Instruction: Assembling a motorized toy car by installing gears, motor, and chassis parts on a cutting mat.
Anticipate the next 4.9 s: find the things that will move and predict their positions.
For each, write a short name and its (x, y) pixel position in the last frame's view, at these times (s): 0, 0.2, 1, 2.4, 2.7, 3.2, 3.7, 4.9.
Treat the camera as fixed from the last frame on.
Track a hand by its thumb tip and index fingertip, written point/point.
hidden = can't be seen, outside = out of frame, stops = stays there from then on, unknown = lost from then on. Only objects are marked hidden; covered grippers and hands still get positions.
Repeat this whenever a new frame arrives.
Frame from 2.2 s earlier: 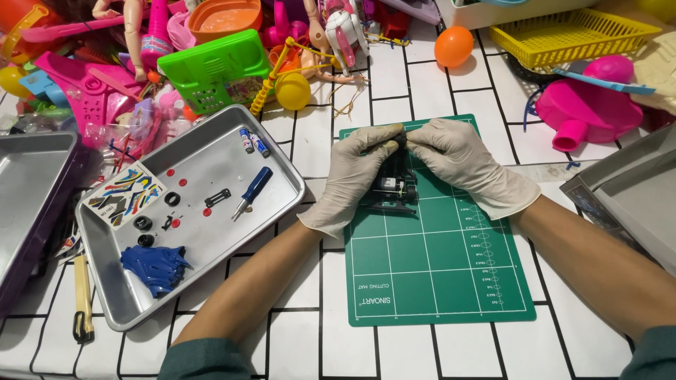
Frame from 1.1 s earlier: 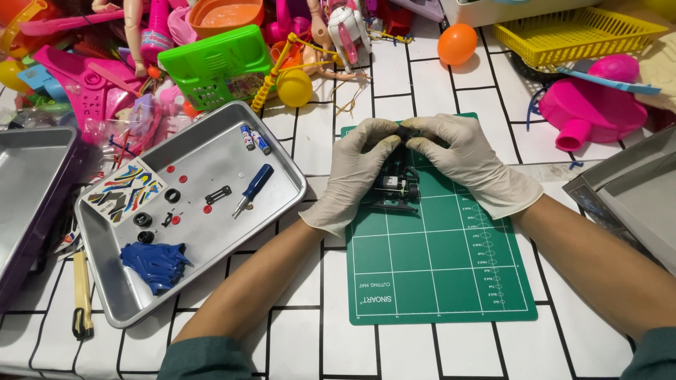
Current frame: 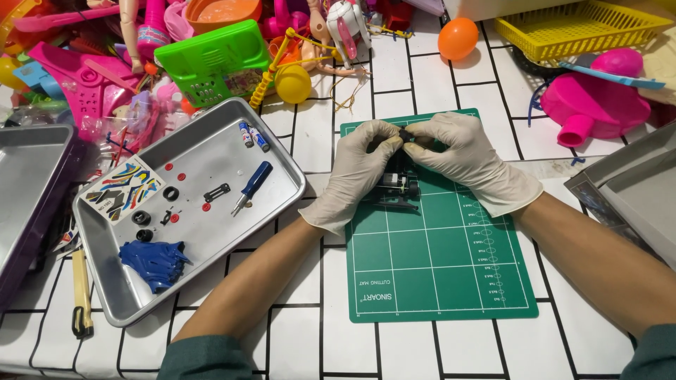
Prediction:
right hand: (405, 142)/(405, 131) (406, 141)/(407, 132) (404, 137)/(406, 125) (412, 139)/(405, 141) (413, 141)/(407, 140) (413, 133)/(407, 130) (411, 137)/(406, 141) (414, 131)/(411, 129)

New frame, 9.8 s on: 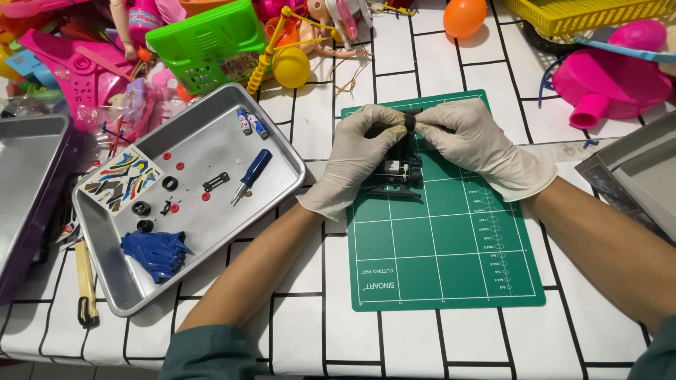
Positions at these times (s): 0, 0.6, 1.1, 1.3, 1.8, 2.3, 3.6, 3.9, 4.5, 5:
left hand: (406, 129)/(403, 120) (407, 121)/(405, 103) (409, 127)/(406, 112) (411, 128)/(408, 115) (409, 125)/(409, 110) (406, 124)/(404, 112) (412, 124)/(410, 106) (410, 130)/(407, 116) (414, 134)/(412, 117) (404, 114)/(405, 95)

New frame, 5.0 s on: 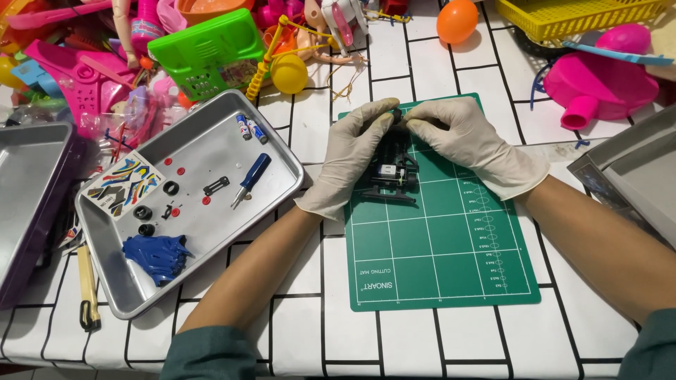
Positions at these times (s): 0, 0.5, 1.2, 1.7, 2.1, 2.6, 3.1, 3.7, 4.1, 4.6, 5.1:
black wheel on a metal axle: (397, 117) (400, 123) (402, 127) (399, 122) (396, 119) (425, 88) (430, 80) (436, 82) (435, 84) hidden hidden
left hand: (398, 117)/(399, 99) (405, 131)/(402, 111) (404, 131)/(398, 120) (404, 124)/(398, 111) (389, 112)/(389, 103) (368, 112)/(370, 92) (373, 116)/(377, 99) (374, 118)/(379, 102) (389, 112)/(395, 92) (373, 121)/(369, 102) (395, 133)/(388, 103)
right hand: (410, 119)/(404, 117) (411, 122)/(401, 123) (404, 124)/(398, 126) (406, 119)/(401, 124) (405, 117)/(404, 114) (418, 99)/(421, 88) (423, 99)/(431, 86) (425, 92)/(424, 70) (432, 88)/(425, 74) (425, 98)/(430, 84) (426, 110)/(431, 98)

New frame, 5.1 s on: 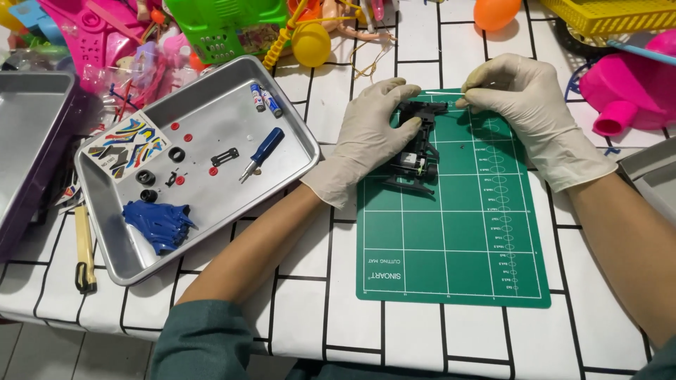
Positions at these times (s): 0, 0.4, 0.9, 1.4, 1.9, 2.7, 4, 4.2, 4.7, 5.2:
black toy car chassis with motor: (413, 147) (414, 146) (417, 143) (415, 144) (415, 144) (415, 144) (416, 145) (416, 144) (418, 146) (429, 142)
black wheel on a metal axle: hidden hidden (485, 115) (482, 115) (480, 116) (486, 116) (481, 116) (472, 115) (457, 115) (457, 111)
left hand: (422, 119)/(418, 87) (411, 123)/(413, 92) (413, 114)/(417, 85) (412, 116)/(415, 92) (413, 117)/(416, 95) (414, 117)/(417, 93) (413, 115)/(417, 94) (413, 118)/(417, 93) stops
right hand: (461, 98)/(469, 86) (464, 113)/(453, 98) (468, 126)/(461, 119) (463, 126)/(458, 116) (465, 127)/(459, 119) (472, 124)/(463, 119) (464, 123)/(455, 118) (456, 122)/(450, 115) (451, 132)/(442, 106) (449, 126)/(455, 102)

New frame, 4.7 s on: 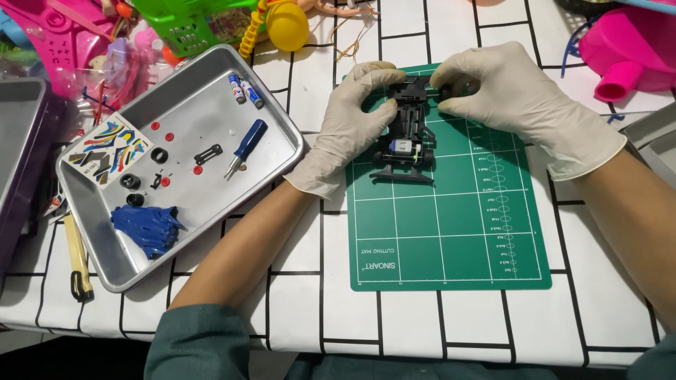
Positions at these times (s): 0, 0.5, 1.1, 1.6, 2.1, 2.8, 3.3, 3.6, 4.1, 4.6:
black toy car chassis with motor: (407, 129) (418, 124) (424, 124) (425, 123) (427, 125) stops
left hand: (392, 101)/(404, 76) (397, 102)/(401, 72) (402, 102)/(400, 73) (403, 100)/(401, 75) (405, 102)/(404, 79) (405, 103)/(402, 81) (405, 102)/(402, 93) (405, 100)/(403, 93) (389, 71)/(385, 55) (116, 198)/(108, 185)
right hand: (442, 110)/(431, 83) (440, 104)/(444, 78) (442, 96)/(443, 74) (442, 92)/(445, 70) (442, 97)/(446, 71) (443, 100)/(444, 76) (443, 97)/(450, 74) (443, 92)/(460, 68) (440, 90)/(458, 71) (436, 88)/(446, 76)

